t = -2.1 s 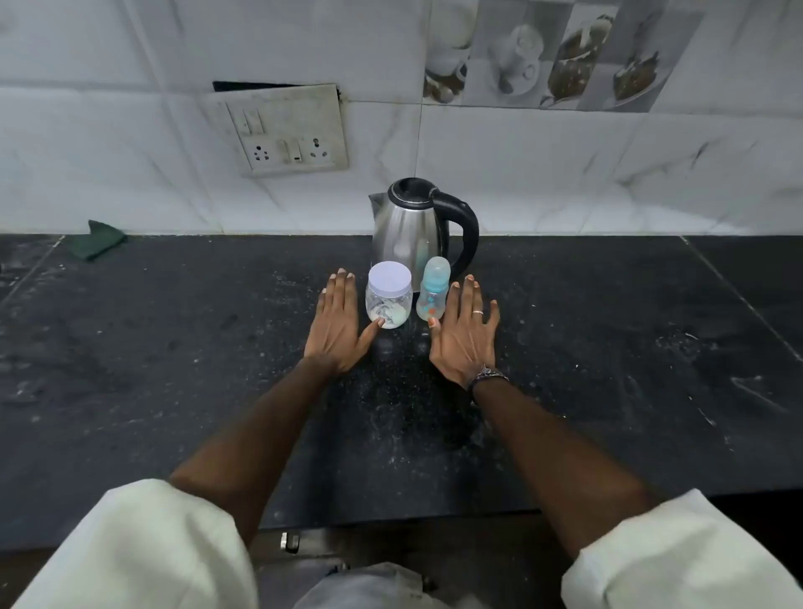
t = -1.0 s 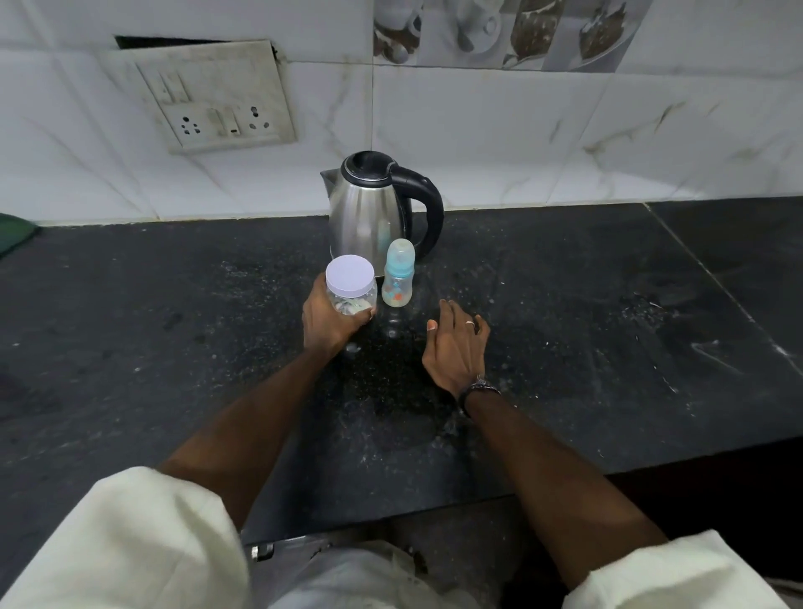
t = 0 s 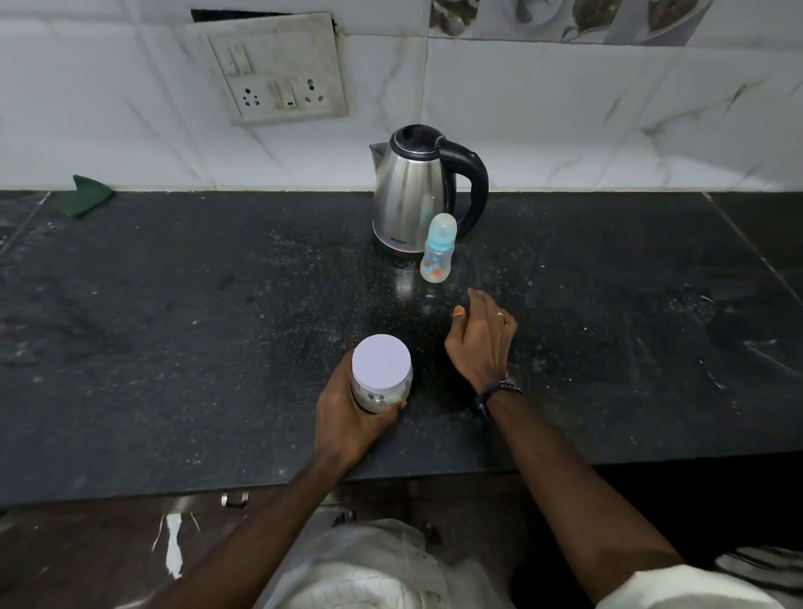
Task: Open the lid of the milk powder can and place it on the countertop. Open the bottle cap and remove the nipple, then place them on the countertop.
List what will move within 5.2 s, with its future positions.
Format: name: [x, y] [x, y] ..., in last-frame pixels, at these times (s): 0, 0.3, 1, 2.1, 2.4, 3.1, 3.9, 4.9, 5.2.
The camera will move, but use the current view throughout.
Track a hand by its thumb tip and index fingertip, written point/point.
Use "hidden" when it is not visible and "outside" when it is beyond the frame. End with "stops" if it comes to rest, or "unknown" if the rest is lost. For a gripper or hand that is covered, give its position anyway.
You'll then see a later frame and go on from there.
clear milk powder jar: [380, 392] [380, 393] [361, 400] [360, 396] [358, 399] [383, 379] stops
lavender jar lid: [381, 360] [379, 362] [361, 366] [352, 351] [375, 365] [430, 397] [402, 426] [411, 421] [411, 421]
clear baby bottle: [435, 265] [435, 265] [435, 265] [435, 265] [435, 265] [435, 265] [435, 265] [434, 272] [447, 307]
clear bottle cap: [443, 226] [443, 226] [443, 226] [443, 226] [443, 226] [443, 226] [443, 226] [443, 232] [459, 269]
nipple with teal ring: [440, 242] [440, 242] [440, 242] [440, 242] [440, 242] [440, 242] [440, 242] [439, 247] [453, 283]
left hand: [403, 404]/[362, 346] [402, 405]/[360, 347] [394, 410]/[365, 354] [395, 399]/[375, 361] [396, 396]/[373, 358] [400, 412]/[369, 349] [402, 408]/[366, 349] [403, 410]/[366, 350] [402, 410]/[360, 353]
right hand: [462, 313]/[472, 295] [378, 320]/[408, 334] [357, 389]/[371, 353] [352, 401]/[358, 384] [334, 356]/[372, 317] [436, 432]/[454, 418] [396, 436]/[425, 408] [425, 258]/[452, 236] [438, 296]/[466, 273]

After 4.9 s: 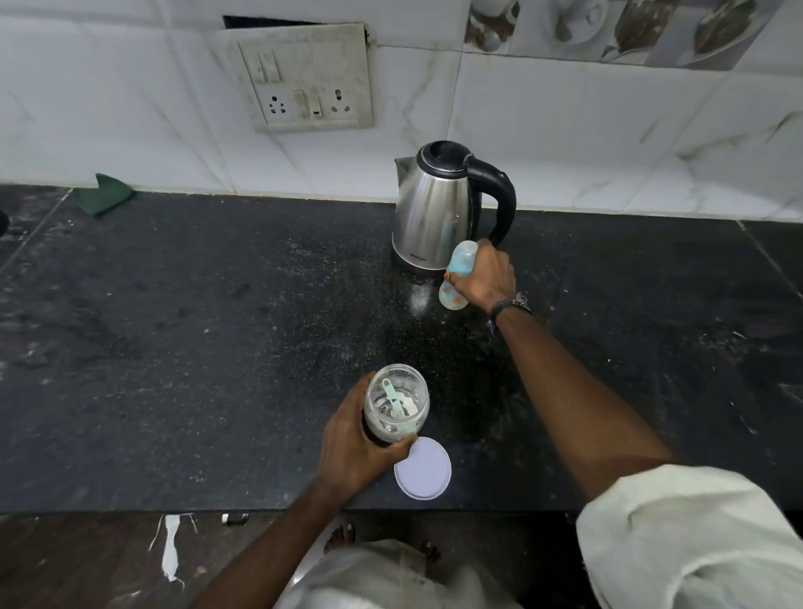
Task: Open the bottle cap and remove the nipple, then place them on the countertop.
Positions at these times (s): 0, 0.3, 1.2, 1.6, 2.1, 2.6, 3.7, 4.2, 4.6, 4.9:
clear baby bottle: [454, 293] [467, 331] [489, 414] [495, 417] [486, 413] stops
clear bottle cap: [465, 252] [481, 293] [511, 386] [511, 386] [503, 382] [510, 386] [570, 383] stops
nipple with teal ring: [460, 267] [475, 308] [501, 399] [504, 397] [492, 403] [495, 394] [506, 394] stops
left hand: [416, 441]/[381, 374] [416, 440]/[374, 375] [493, 467]/[447, 380] [510, 436]/[483, 369] [507, 418]/[500, 404] [511, 415]/[499, 395] [513, 422]/[499, 381] [514, 421]/[499, 381] [503, 412]/[490, 396] [510, 422]/[497, 389]
right hand: [446, 279]/[475, 257] [458, 320]/[489, 297] [482, 408]/[513, 379] [482, 404]/[511, 379] [477, 375]/[505, 372] [496, 399]/[509, 371] [555, 404]/[590, 356] [549, 358]/[573, 359] [478, 377]/[520, 402] [489, 397]/[512, 383]

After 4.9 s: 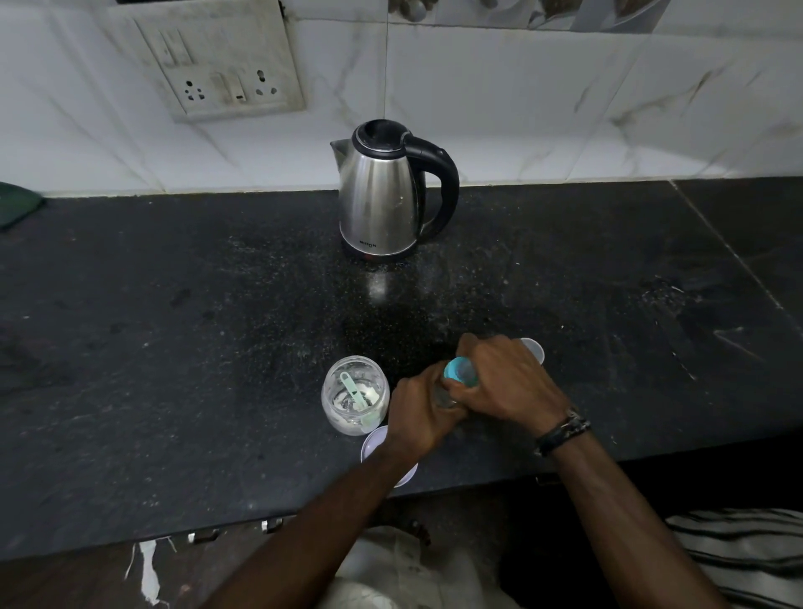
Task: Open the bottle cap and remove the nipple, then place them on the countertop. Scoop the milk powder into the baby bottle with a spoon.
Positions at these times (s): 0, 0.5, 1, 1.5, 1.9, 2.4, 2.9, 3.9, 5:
nipple with teal ring: [459, 370] [457, 368] [451, 375] [570, 363] [548, 391] stops
left hand: [470, 399]/[456, 369] [469, 398]/[454, 365] [470, 395]/[451, 374] [474, 398]/[457, 364] [473, 400]/[457, 368] [481, 412]/[453, 361] [498, 422]/[431, 337] [393, 438]/[335, 357] [391, 423]/[352, 367]
right hand: [447, 378]/[468, 362] [433, 379]/[446, 334] [454, 376]/[452, 374] [555, 378]/[566, 358] [547, 412]/[547, 390] [541, 422]/[549, 365] [543, 418]/[564, 344] [352, 378]/[332, 377] [370, 360]/[375, 367]

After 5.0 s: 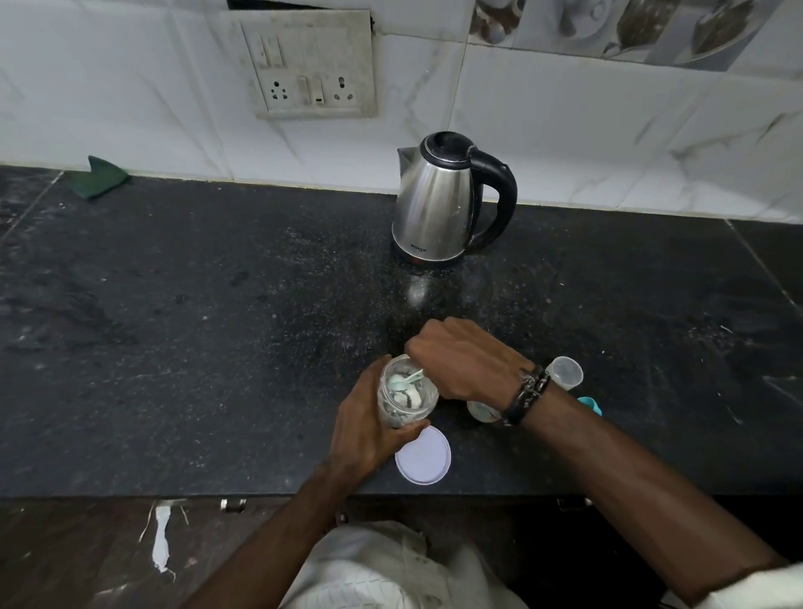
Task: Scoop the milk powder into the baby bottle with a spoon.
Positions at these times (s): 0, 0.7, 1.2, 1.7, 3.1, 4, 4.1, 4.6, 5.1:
pale green measuring scoop: [405, 382] [406, 388] hidden hidden [403, 381] [498, 350] [521, 355] [536, 375] [509, 386]
clear baby bottle: [484, 409] [484, 409] [484, 409] [484, 409] [484, 409] [484, 409] [484, 409] [505, 395] [498, 396]
left hand: [429, 421]/[395, 363] [430, 419]/[398, 357] [432, 419]/[398, 357] [429, 416]/[400, 359] [428, 421]/[390, 358] [453, 419]/[366, 328] [477, 417]/[399, 326] [527, 415]/[484, 333] [511, 405]/[473, 336]
right hand: [420, 356]/[426, 363] [428, 374]/[432, 381] unknown

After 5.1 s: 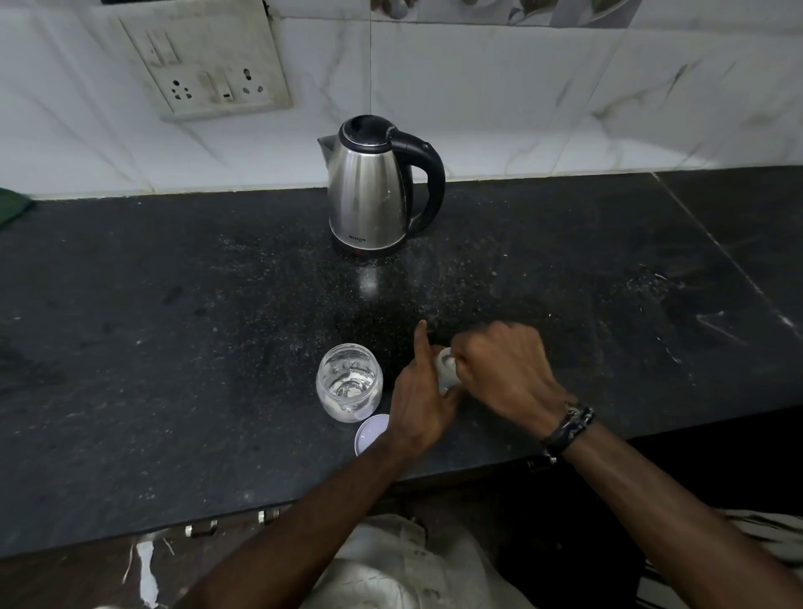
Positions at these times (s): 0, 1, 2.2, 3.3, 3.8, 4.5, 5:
pale green measuring scoop: [450, 363] [446, 361] [450, 361] [346, 381] stops
left hand: [460, 380]/[416, 319] [462, 377]/[420, 321] [461, 379]/[420, 323] [431, 407]/[423, 386] [444, 393]/[434, 372] [465, 384]/[433, 334] [465, 381]/[434, 334]
right hand: [466, 365]/[468, 372] [449, 362]/[453, 352] [462, 359]/[465, 357] [350, 366]/[345, 361] [347, 308]/[358, 324] [424, 231]/[412, 226] [408, 124]/[417, 153]

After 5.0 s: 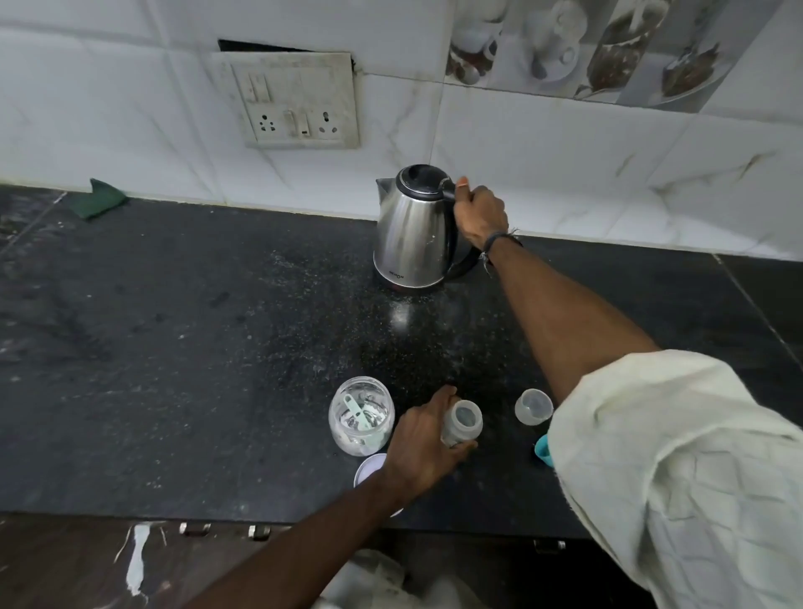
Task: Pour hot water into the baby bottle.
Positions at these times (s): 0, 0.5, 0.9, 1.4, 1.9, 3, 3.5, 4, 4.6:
steel electric kettle: [415, 229] [417, 236] [421, 284] [476, 320] [514, 323] [529, 356] stops
right hand: [463, 179]/[467, 204] [476, 197]/[468, 218] [490, 237]/[485, 262] [543, 242]/[555, 266] [544, 233]/[568, 245] [526, 290]/[550, 289] [531, 291]/[555, 292] stops

